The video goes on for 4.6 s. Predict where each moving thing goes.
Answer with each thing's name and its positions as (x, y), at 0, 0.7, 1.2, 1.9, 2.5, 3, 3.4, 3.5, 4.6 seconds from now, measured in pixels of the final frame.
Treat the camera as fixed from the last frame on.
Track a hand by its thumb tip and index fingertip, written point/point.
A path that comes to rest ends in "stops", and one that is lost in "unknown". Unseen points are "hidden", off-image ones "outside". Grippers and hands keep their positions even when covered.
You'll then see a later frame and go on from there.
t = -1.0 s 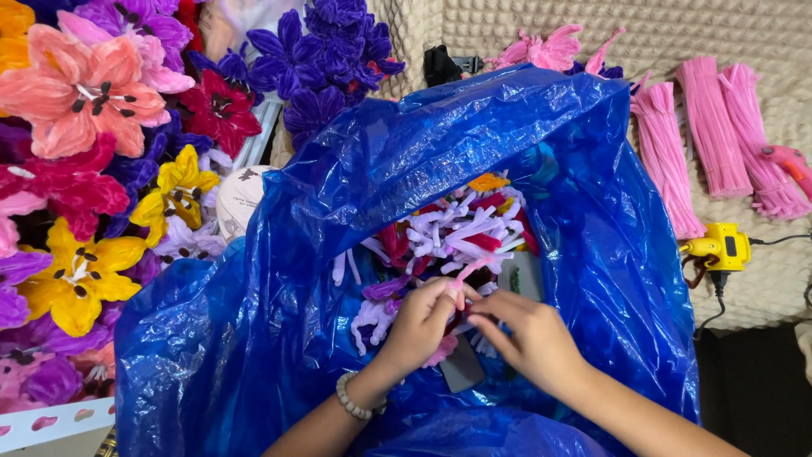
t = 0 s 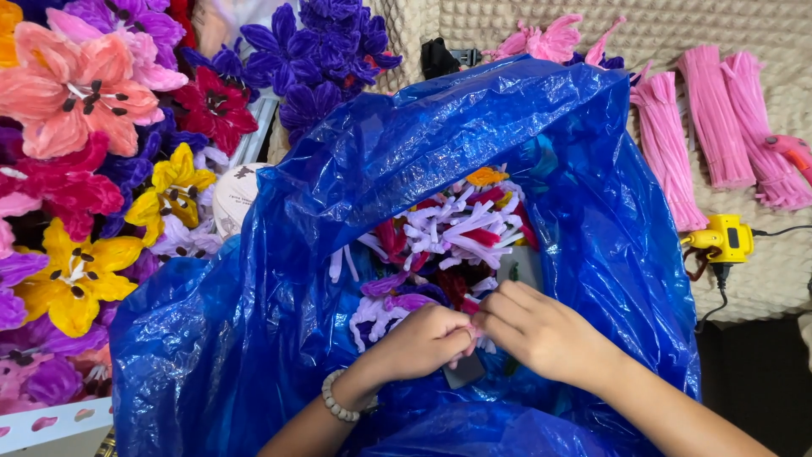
pink pipe cleaner petal: (467, 335) (466, 312) (487, 328) (487, 333) (459, 300) (468, 295) (478, 293) (480, 293) (487, 342)
left hand: (474, 334)/(465, 360) (461, 313)/(460, 337) (482, 345)/(472, 349) (482, 342)/(458, 357) (463, 281)/(475, 305) (473, 291)/(491, 302) (477, 298)/(493, 306) (479, 298)/(498, 294) (485, 350)/(484, 366)
right hand: (480, 324)/(489, 324) (476, 315)/(475, 336) (505, 315)/(507, 322) (508, 311)/(513, 322) (470, 310)/(451, 299) (464, 315)/(463, 335) (467, 315)/(461, 327) (468, 315)/(465, 331) (499, 340)/(496, 344)

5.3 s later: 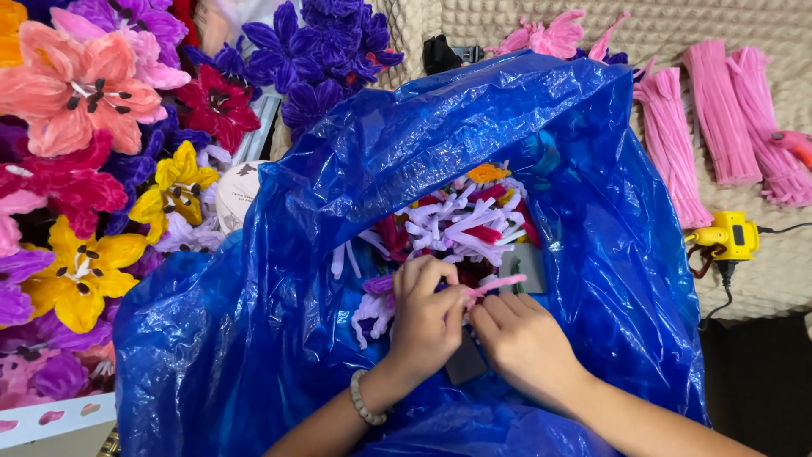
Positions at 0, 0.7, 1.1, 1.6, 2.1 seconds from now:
pink pipe cleaner petal: (467, 297) (499, 334) (474, 327) (466, 305) (470, 304)
left hand: (463, 292)/(464, 304) (511, 337)/(502, 343) (479, 324)/(481, 328) (468, 299)/(476, 295) (478, 300)/(487, 298)
right hand: (477, 318)/(480, 318) (491, 326)/(506, 323) (489, 329)/(511, 340) (470, 307)/(491, 328) (475, 321)/(483, 320)

